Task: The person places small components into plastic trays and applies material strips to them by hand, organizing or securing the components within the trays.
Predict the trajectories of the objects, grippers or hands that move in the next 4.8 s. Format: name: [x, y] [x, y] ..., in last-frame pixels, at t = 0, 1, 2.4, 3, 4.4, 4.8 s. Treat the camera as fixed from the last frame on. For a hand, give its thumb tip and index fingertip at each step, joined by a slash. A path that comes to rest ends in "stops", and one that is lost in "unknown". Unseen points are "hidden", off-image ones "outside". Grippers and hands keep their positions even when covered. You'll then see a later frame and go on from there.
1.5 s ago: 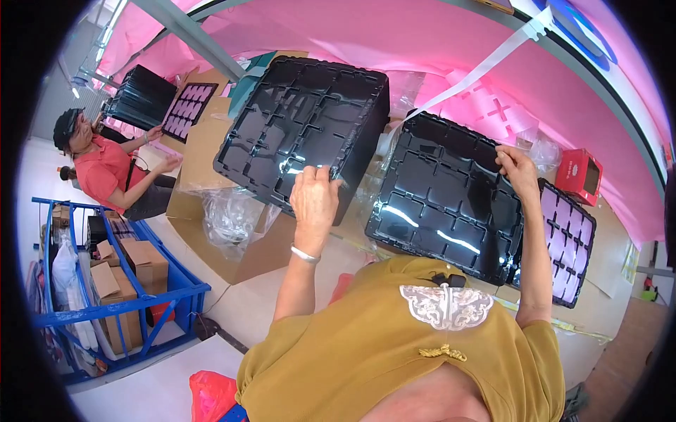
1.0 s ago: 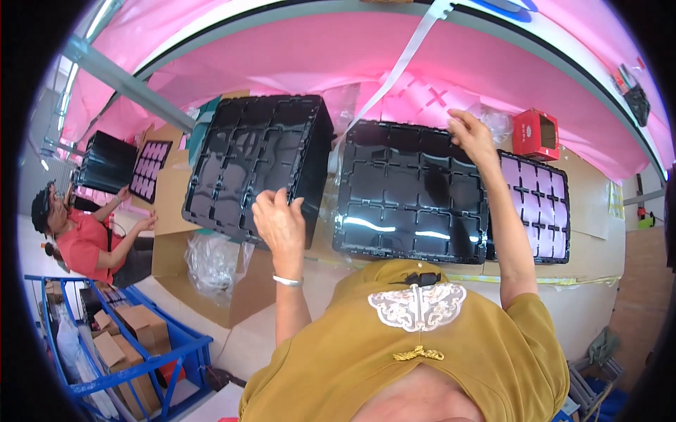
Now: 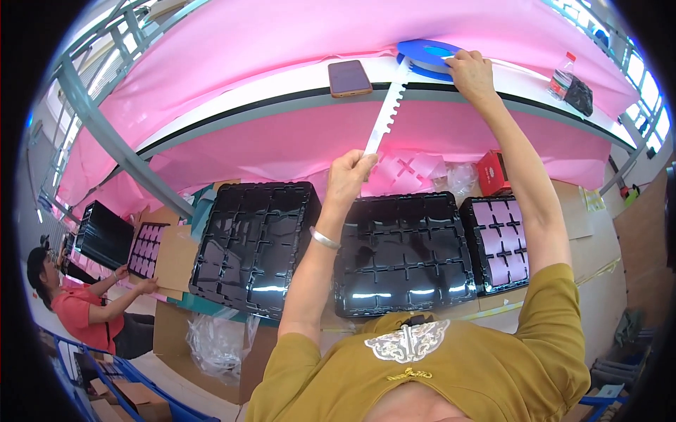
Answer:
white notched sticker strip: [387, 111] [399, 104] [386, 174] [392, 164] [362, 176] [331, 213]
blue reel: [433, 59] [440, 61] [468, 73] [460, 68] [364, 81] [356, 104]
smartphone: [349, 78] [509, 81] [514, 83] [514, 83] hidden hidden
left hand: [375, 157]/[375, 163] [391, 133]/[393, 140] [317, 265]/[325, 265] [334, 262]/[341, 263] [380, 206]/[376, 204] [376, 278]/[373, 269]
right hand: [449, 67]/[450, 61] [516, 96]/[518, 94] [460, 106]/[458, 83] [470, 91]/[461, 69] [420, 70]/[407, 52] [427, 86]/[418, 65]

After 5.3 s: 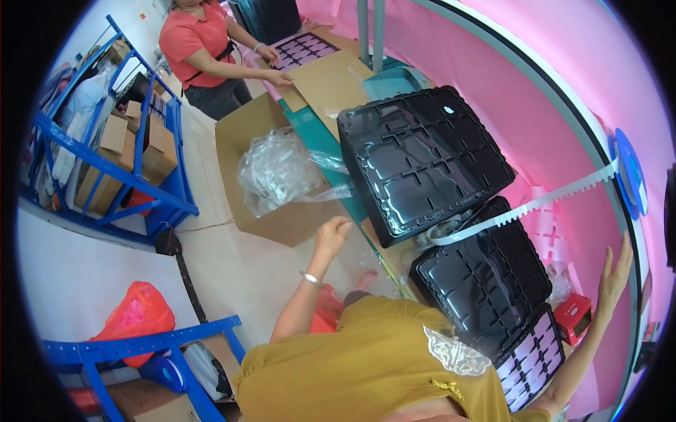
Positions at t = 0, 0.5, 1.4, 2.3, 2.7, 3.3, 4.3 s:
tall stack of black plastic trays: [425, 160] [425, 158] [418, 159] [444, 153] [431, 145] [449, 158] [445, 167]
left hand: [347, 225]/[345, 222] [364, 199]/[372, 209] [351, 180]/[365, 187] [378, 185]/[386, 203] [372, 186]/[381, 202] [387, 188]/[389, 208] [379, 200]/[386, 219]
right hand: [614, 249]/[627, 231] [518, 186]/[519, 151] [497, 253]/[504, 235] [394, 263]/[389, 245] [496, 129]/[499, 117] [536, 126]/[533, 139] [530, 130]/[528, 146]

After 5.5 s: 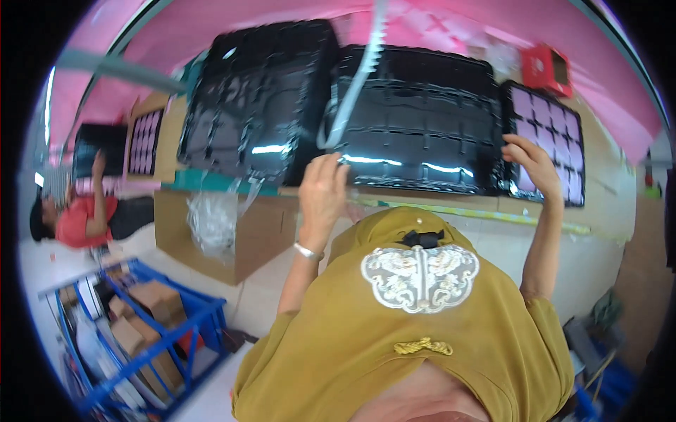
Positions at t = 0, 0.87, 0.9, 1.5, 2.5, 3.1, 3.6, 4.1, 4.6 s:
white notched sticker strip: [370, 61] [379, 8] [379, 8] [373, 24] [383, 49] [380, 48] [383, 39] [376, 42] [384, 42]
left hand: [344, 167]/[338, 156] [363, 73]/[349, 56] [364, 70]/[348, 52] [367, 108]/[368, 105] [379, 145]/[384, 137] [371, 139]/[377, 132] [362, 128]/[368, 124] [374, 140]/[380, 133] [376, 141]/[381, 132]
right hand: [511, 146]/[505, 138] [491, 127]/[488, 113] [486, 124]/[483, 110] [441, 102]/[432, 94] [386, 108]/[392, 94] [400, 141]/[372, 128] [426, 112]/[407, 97] [406, 142]/[389, 130] [401, 145]/[385, 127]

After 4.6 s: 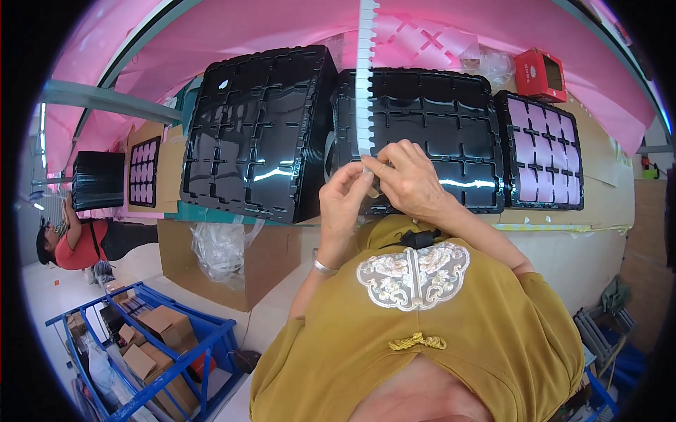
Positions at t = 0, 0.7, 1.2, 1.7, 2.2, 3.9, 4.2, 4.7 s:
white notched sticker strip: [364, 84] [362, 87] [371, 85] [340, 82] [366, 96] [359, 71] [369, 85] [373, 85]
left hand: [364, 175]/[368, 165] [362, 175]/[367, 166] [362, 179]/[367, 169] [297, 202]/[294, 187] [343, 204]/[345, 187] [353, 176]/[356, 170] [364, 175]/[370, 170] [371, 174]/[373, 172]
right hand: [387, 176]/[371, 162] [389, 175]/[372, 161] [400, 152]/[385, 143] [375, 99]/[363, 91] [385, 107]/[377, 93] [471, 98]/[481, 96] [398, 148]/[397, 147] [373, 164]/[381, 170]

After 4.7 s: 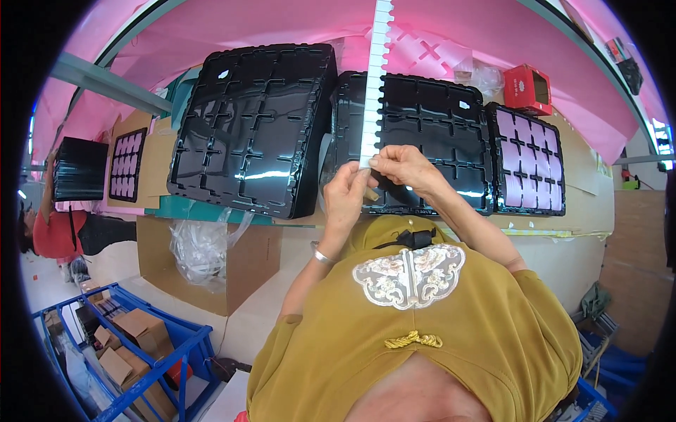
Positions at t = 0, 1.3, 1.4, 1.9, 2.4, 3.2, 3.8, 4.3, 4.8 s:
white notched sticker strip: [374, 84] [350, 94] [351, 94] [350, 91] [365, 87] [356, 91] [343, 99] [349, 92] [365, 87]
small white sticker tab: hidden hidden [374, 175] [373, 175] [372, 175] [367, 178] [359, 180] hidden hidden
left hand: [366, 172]/[368, 170] [340, 167]/[347, 165] [341, 168]/[349, 164] [346, 170]/[355, 164] [347, 170]/[356, 164] [344, 172]/[350, 165] [326, 168]/[333, 161] [344, 169]/[349, 164] [352, 163]/[349, 160]
right hand: [370, 161]/[376, 168] [374, 180]/[383, 175] [377, 176]/[390, 175] [371, 179]/[350, 166] [372, 172]/[362, 157] [369, 176]/[355, 163] [378, 196]/[361, 186] [363, 146]/[360, 151] [362, 155]/[369, 159]

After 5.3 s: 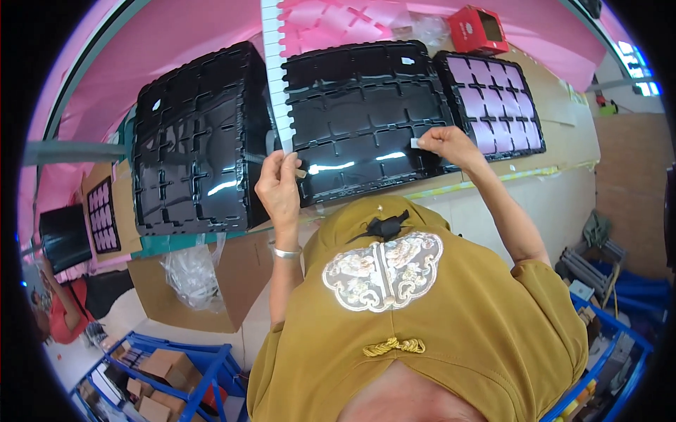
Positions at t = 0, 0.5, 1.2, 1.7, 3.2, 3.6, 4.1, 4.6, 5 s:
white notched sticker strip: [277, 76] [281, 69] [277, 64] [281, 66] [249, 51] [263, 49] stops
small white sticker tab: [415, 142] [433, 146] [430, 147] [431, 148] [426, 149] stops
left hand: [291, 156]/[289, 153] [301, 154]/[300, 150] [302, 156]/[301, 152] [303, 154]/[302, 150] [310, 165]/[307, 164] [303, 158]/[302, 157] stops
right hand: [419, 142]/[422, 147] [435, 144]/[442, 148] [441, 145]/[444, 148] [441, 146]/[442, 147] [433, 154]/[436, 155] [448, 135]/[451, 138] [439, 145]/[442, 145] stops

